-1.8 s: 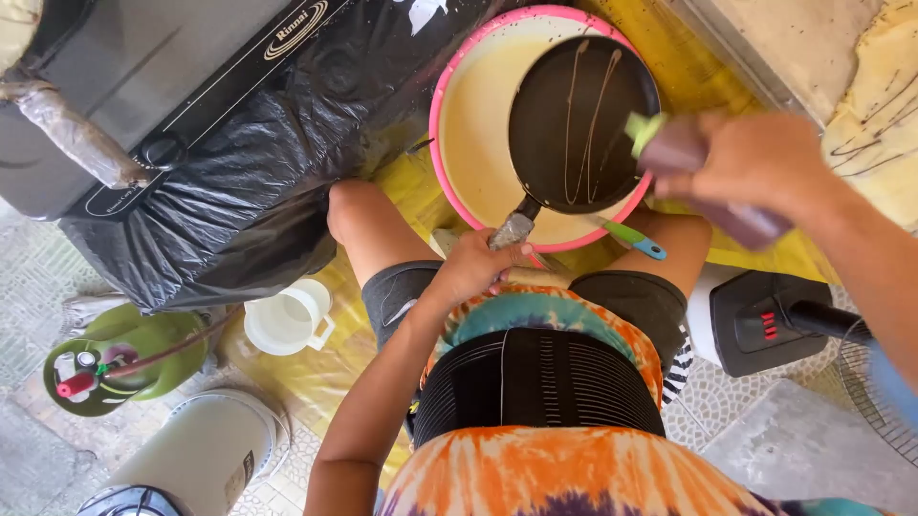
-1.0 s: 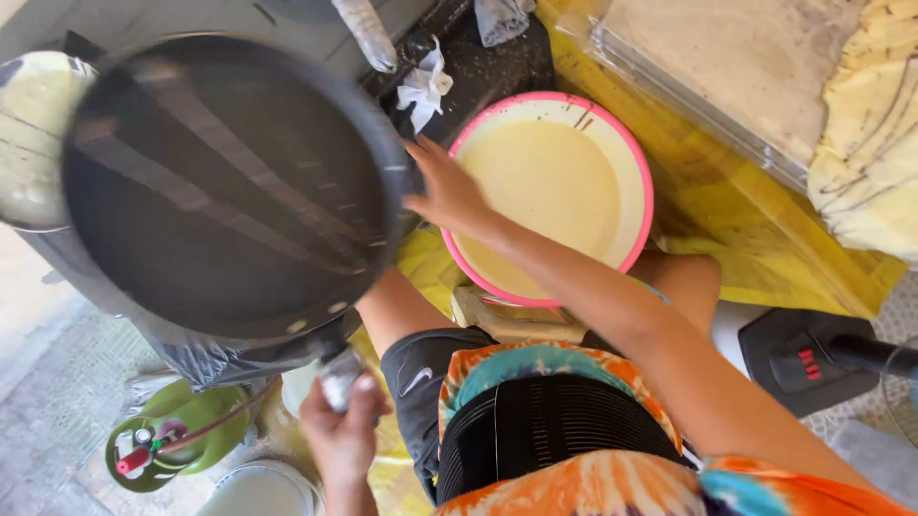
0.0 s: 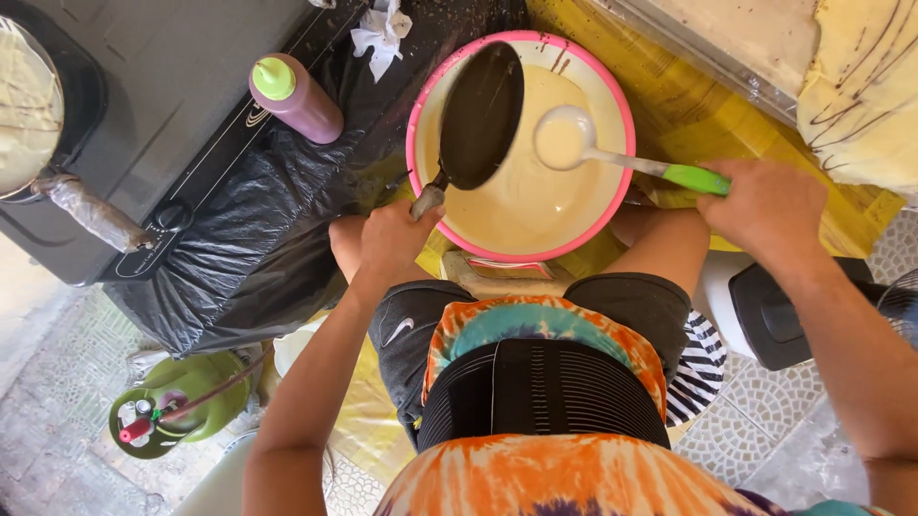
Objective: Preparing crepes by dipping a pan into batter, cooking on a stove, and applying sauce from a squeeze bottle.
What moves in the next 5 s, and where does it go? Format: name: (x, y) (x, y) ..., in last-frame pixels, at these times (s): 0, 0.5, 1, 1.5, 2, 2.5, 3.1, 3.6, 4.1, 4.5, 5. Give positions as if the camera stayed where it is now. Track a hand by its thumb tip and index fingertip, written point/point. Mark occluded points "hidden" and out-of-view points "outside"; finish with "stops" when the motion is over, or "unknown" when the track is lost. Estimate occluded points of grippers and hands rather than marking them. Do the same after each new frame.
black frying pan with wrapped handle: (480, 115) (467, 102) (483, 59) (569, 127) (588, 130) (541, 121) (566, 121) (542, 124) (535, 122) (503, 118) (483, 31)
ladle with green handle: (631, 162) (591, 112) (594, 106) (626, 125) (655, 125) (652, 137) (592, 215) (588, 225) (595, 226) (606, 231) (606, 231)
left hand: (440, 208)/(413, 230) (444, 183)/(433, 213) (491, 209)/(488, 224) (521, 192)/(508, 222) (526, 249)/(507, 263) (485, 230)/(457, 248) (472, 205)/(448, 224) (459, 213)/(438, 226) (452, 199)/(438, 226) (465, 209)/(442, 216) (460, 158)/(459, 177)
right hand: (707, 197)/(700, 169) (669, 169)/(668, 136) (691, 178)/(688, 139) (696, 193)/(701, 155) (727, 207)/(741, 165) (716, 204)/(722, 182) (633, 240)/(620, 230) (617, 241)/(604, 231) (604, 225)/(614, 199) (448, 71)/(440, 33) outside

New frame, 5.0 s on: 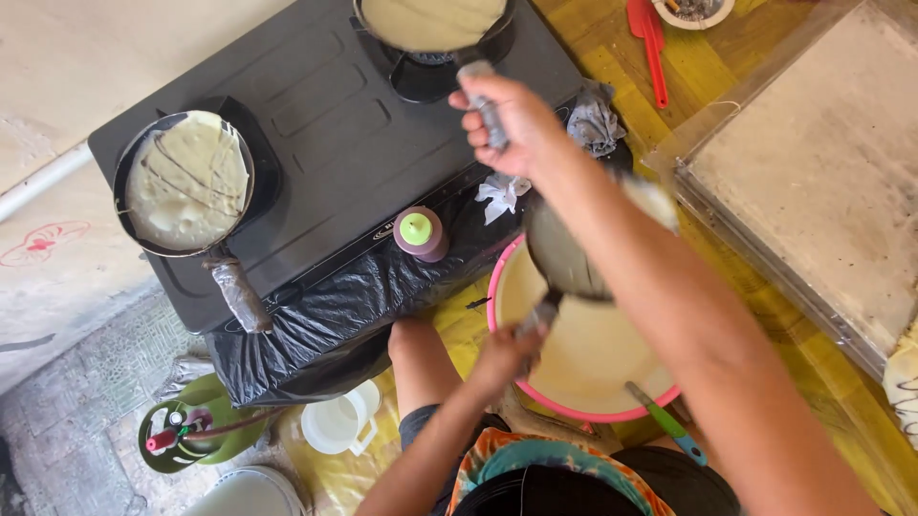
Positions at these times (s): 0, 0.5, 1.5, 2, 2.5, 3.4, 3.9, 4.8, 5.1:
black frying pan with wrapped handle: (595, 236) (438, 27) (423, 37) stops
black frying pan with wrapped handle: (433, 14) (846, 152) outside (442, 201) (175, 299) (696, 383) (671, 340) (363, 198) (570, 274)
sauce squeeze bottle with green cap: (420, 234) (420, 234) (420, 234) (416, 231) (411, 229) (773, 404) (779, 444) (483, 293) (405, 254)
left hand: (544, 330)/(536, 340) (463, 111)/(476, 138) (578, 313)/(608, 331) (548, 428)/(531, 371) (284, 424)/(301, 444) (609, 456)/(590, 458) (588, 432)/(571, 440) (406, 416)/(409, 405) (526, 395)/(507, 419)
right hand: (458, 83)/(456, 104) (874, 367)/(813, 327) outside (549, 403)/(521, 405) (392, 261)/(428, 207) (732, 431)/(780, 395) (730, 438)/(774, 420) (535, 334)/(538, 326) (663, 415)/(662, 424)

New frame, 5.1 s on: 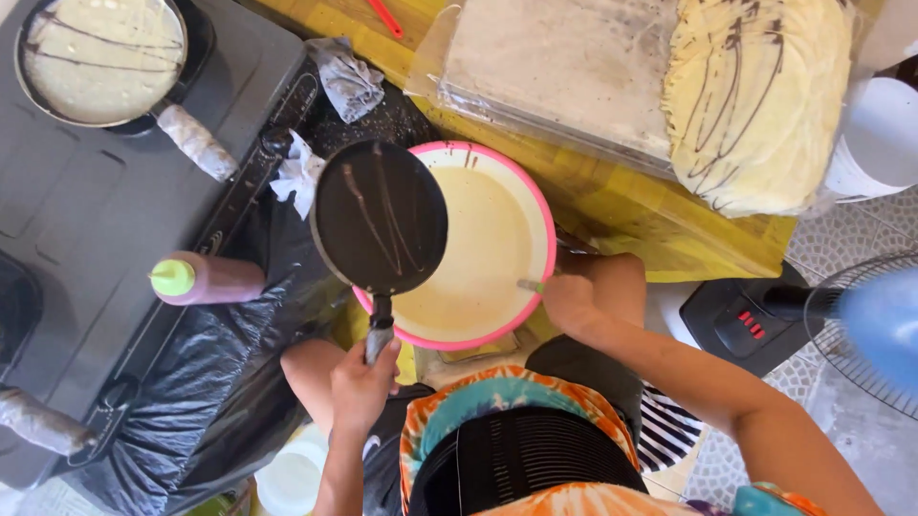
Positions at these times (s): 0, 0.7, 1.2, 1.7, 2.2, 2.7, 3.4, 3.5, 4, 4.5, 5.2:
black frying pan with wrapped handle: (379, 216) (401, 229) (405, 231) (388, 212) (457, 186) (518, 230) (450, 223) (466, 217) (467, 196) (456, 196) (401, 220)
ladle with green handle: (534, 287) (551, 239) (495, 222) (478, 189) (510, 202) (569, 191) (568, 249) (550, 267) (537, 276) (540, 285) (557, 294)
left hand: (397, 343)/(391, 374) (390, 315)/(370, 335) (395, 286)/(399, 316) (411, 326)/(424, 330) (444, 269)/(451, 294) (482, 321)/(462, 333) (413, 325)/(384, 339) (403, 322)/(374, 344) (410, 318)/(381, 340) (405, 319)/(382, 332) (413, 324)/(396, 332)
right hand: (549, 296)/(552, 304) (612, 254)/(607, 235) (581, 243)/(563, 220) (582, 218)/(560, 197) (613, 251)/(596, 217) (633, 244)/(637, 210) (613, 280)/(608, 254) (591, 294)/(582, 276) (569, 294)/(551, 282) (572, 301)/(529, 273) (390, 377)/(375, 353)

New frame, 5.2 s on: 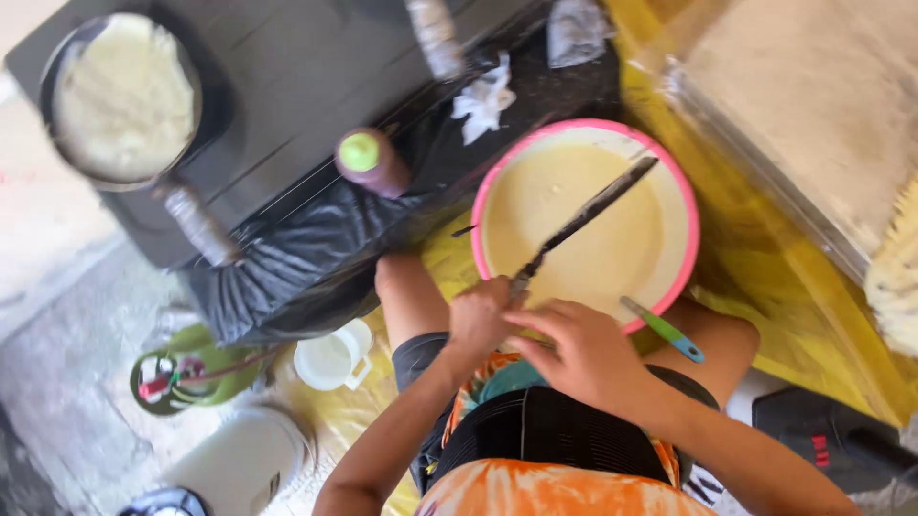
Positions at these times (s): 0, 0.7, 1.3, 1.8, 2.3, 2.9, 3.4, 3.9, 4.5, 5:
black frying pan with wrapped handle: (121, 100) (15, 112) (564, 123) outside outside (293, 107) (224, 223) (584, 267) (607, 249) (162, 170)
black frying pan with wrapped handle: (600, 204) (435, 57) (137, 95) hidden hidden (159, 116) stops
sauce squeeze bottle with green cap: (373, 162) (373, 162) (373, 162) (373, 162) (373, 162) (390, 157) (404, 152) (668, 288) (738, 316) (427, 163)
left hand: (525, 295)/(506, 295) (386, 275)/(396, 290) (191, 194)/(225, 208) unknown
right hand: (509, 341)/(502, 312) (63, 233)/(82, 245) (662, 327)/(609, 289) outside outside (467, 346)/(465, 360) (373, 161)/(415, 115) (608, 305)/(649, 255) (673, 302)/(718, 277) (405, 210)/(422, 142)

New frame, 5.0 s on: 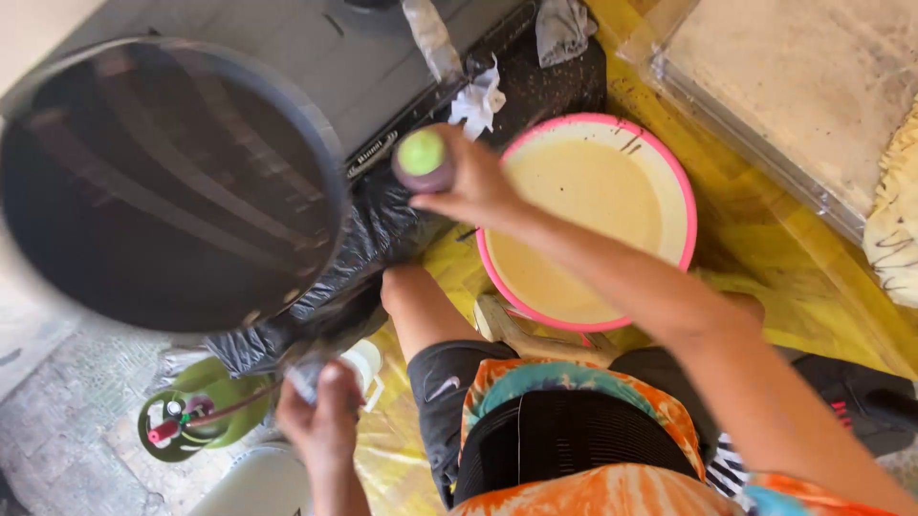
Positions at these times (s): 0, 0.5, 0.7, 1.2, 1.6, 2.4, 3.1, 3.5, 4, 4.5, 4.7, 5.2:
black frying pan with wrapped handle: (169, 186) (471, 170) (556, 207) (571, 202) (595, 206) (568, 151) (670, 240) (708, 223) (748, 203) (623, 194) (667, 205) (709, 228)
sauce squeeze bottle with green cap: (426, 161) (383, 166) stops
ladle with green handle: (674, 307) (674, 307) (654, 294) (731, 259) (679, 242) (700, 209) (710, 244) (809, 213) (769, 233) (710, 261) (678, 286) (660, 298)
left hand: (332, 369)/(345, 374) (457, 342)/(447, 362) (502, 319)/(480, 335) (503, 284)/(466, 297) (531, 267)/(518, 300) (541, 286)/(542, 301) (593, 282)/(574, 308) (595, 332)/(582, 341) (620, 325)/(599, 335) (528, 279)/(492, 288) (536, 288)/(509, 297) (575, 297)/(543, 302)
right hand: (412, 205)/(422, 137) (587, 278)/(593, 254) (672, 297)/(683, 292) (801, 304)/(790, 267) (749, 299)/(746, 265) (813, 294)/(787, 265) (762, 318)/(775, 285) (856, 329)/(881, 289) (858, 336)/(860, 306) (750, 320)/(759, 292) (712, 332)/(710, 314) (680, 330)/(670, 318)

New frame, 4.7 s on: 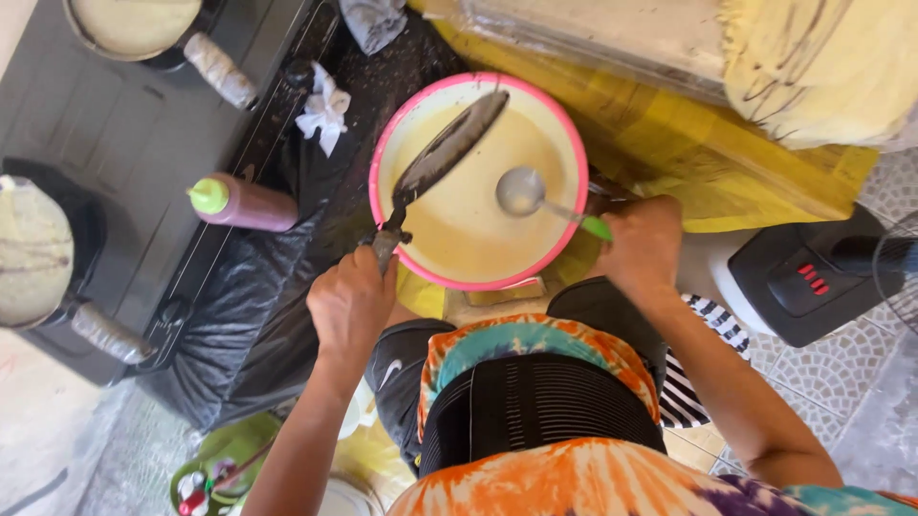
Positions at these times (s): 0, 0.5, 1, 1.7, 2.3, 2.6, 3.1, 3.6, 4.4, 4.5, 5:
black frying pan with wrapped handle: (133, 17) (133, 17) (133, 17) (133, 17) (133, 17) (177, 21) outside (681, 83) outside outside (110, 198)
black frying pan with wrapped handle: (450, 146) (492, 163) (478, 154) (474, 158) (441, 164) (419, 156) outside outside stops
ladle with green handle: (562, 212) (563, 230) (559, 231) (567, 237) stops
left hand: (397, 263)/(369, 280) (433, 258)/(403, 274) (413, 249)/(395, 262) (424, 248)/(401, 257) (437, 272)/(421, 290) (435, 252)/(435, 279) (212, 65)/(252, 86) (205, 101)/(276, 106) (478, 197)/(487, 199) (533, 184)/(531, 168) (329, 274)/(319, 242)
right hand: (609, 245)/(606, 228) (592, 252)/(583, 245) (571, 250)/(568, 236) (578, 141)/(588, 120) (269, 77)/(281, 51) (177, 34)/(215, 76) outside (714, 219)/(682, 198) (798, 105)/(848, 70) (674, 130)/(692, 116) (309, 260)/(345, 282)

